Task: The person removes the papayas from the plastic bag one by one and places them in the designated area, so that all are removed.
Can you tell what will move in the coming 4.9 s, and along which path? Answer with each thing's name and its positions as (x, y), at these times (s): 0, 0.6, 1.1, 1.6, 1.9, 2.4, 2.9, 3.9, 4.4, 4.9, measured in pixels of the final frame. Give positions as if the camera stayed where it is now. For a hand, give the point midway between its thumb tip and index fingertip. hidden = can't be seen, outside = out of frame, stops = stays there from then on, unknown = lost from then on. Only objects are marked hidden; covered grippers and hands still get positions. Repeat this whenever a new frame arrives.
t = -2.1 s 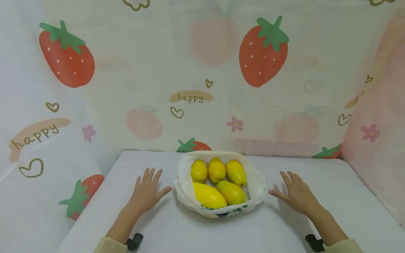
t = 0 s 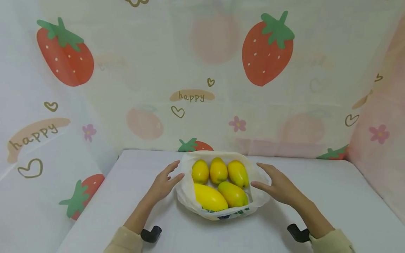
small yellow-green papaya: (233, 194) (233, 194) (233, 194) (233, 194) (233, 194) (232, 194) (232, 194) (234, 189) (240, 182) (243, 175)
right hand: (248, 170) (237, 172) (228, 177) (226, 184) (225, 189) (224, 191) (225, 191) (231, 184) (235, 177) (238, 168)

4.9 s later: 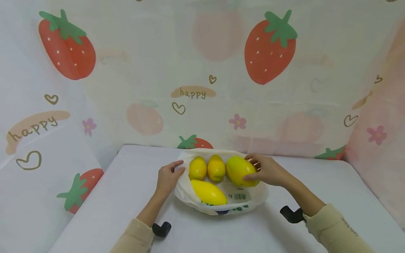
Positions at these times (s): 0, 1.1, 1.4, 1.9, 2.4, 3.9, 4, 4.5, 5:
small yellow-green papaya: (242, 172) (256, 159) (259, 156) (262, 155) (267, 153) (277, 162) stops
right hand: (238, 166) (251, 154) (254, 152) (257, 150) (260, 148) (270, 156) stops

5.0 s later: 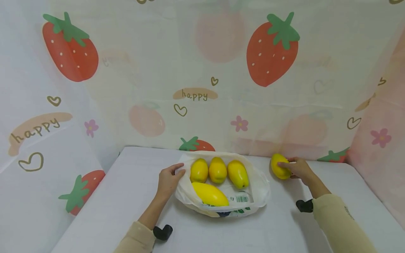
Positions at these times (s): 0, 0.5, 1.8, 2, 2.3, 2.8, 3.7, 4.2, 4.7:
right hand: (275, 159) (281, 156) (277, 145) (273, 144) (267, 143) (258, 144) (239, 149) (231, 154) (225, 158)

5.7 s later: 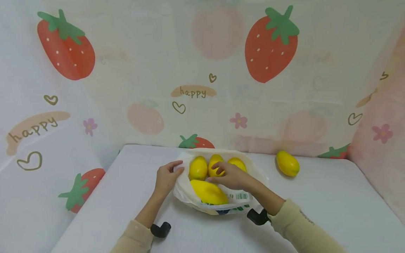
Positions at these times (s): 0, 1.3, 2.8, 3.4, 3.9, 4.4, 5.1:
large yellow papaya: (209, 193) (209, 194) (209, 192) (210, 190) (214, 188) (218, 184) (223, 177)
right hand: (207, 172) (199, 187) (202, 185) (204, 180) (208, 176) (212, 173) (218, 166)

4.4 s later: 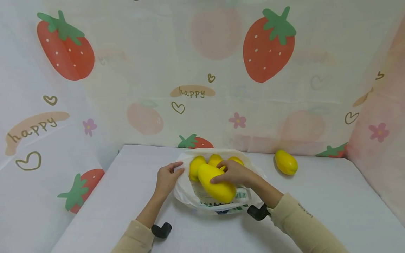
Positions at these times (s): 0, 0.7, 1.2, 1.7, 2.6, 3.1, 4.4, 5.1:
large yellow papaya: (217, 183) (222, 176) (227, 173) (233, 168) (249, 159) (260, 152) (284, 148) (296, 150)
right hand: (211, 172) (217, 166) (222, 161) (228, 157) (242, 150) (254, 143) (277, 138) (288, 142)

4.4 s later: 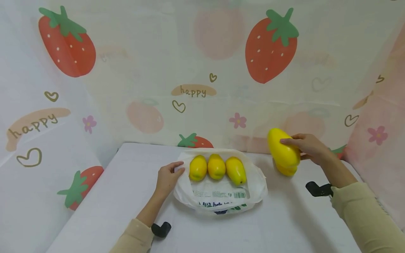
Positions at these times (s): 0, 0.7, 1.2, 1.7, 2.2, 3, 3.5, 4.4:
large yellow papaya: (283, 149) (295, 151) (303, 153) (313, 157) (314, 161) (316, 168) (313, 170) (311, 169)
right hand: (277, 139) (288, 142) (294, 145) (305, 148) unknown

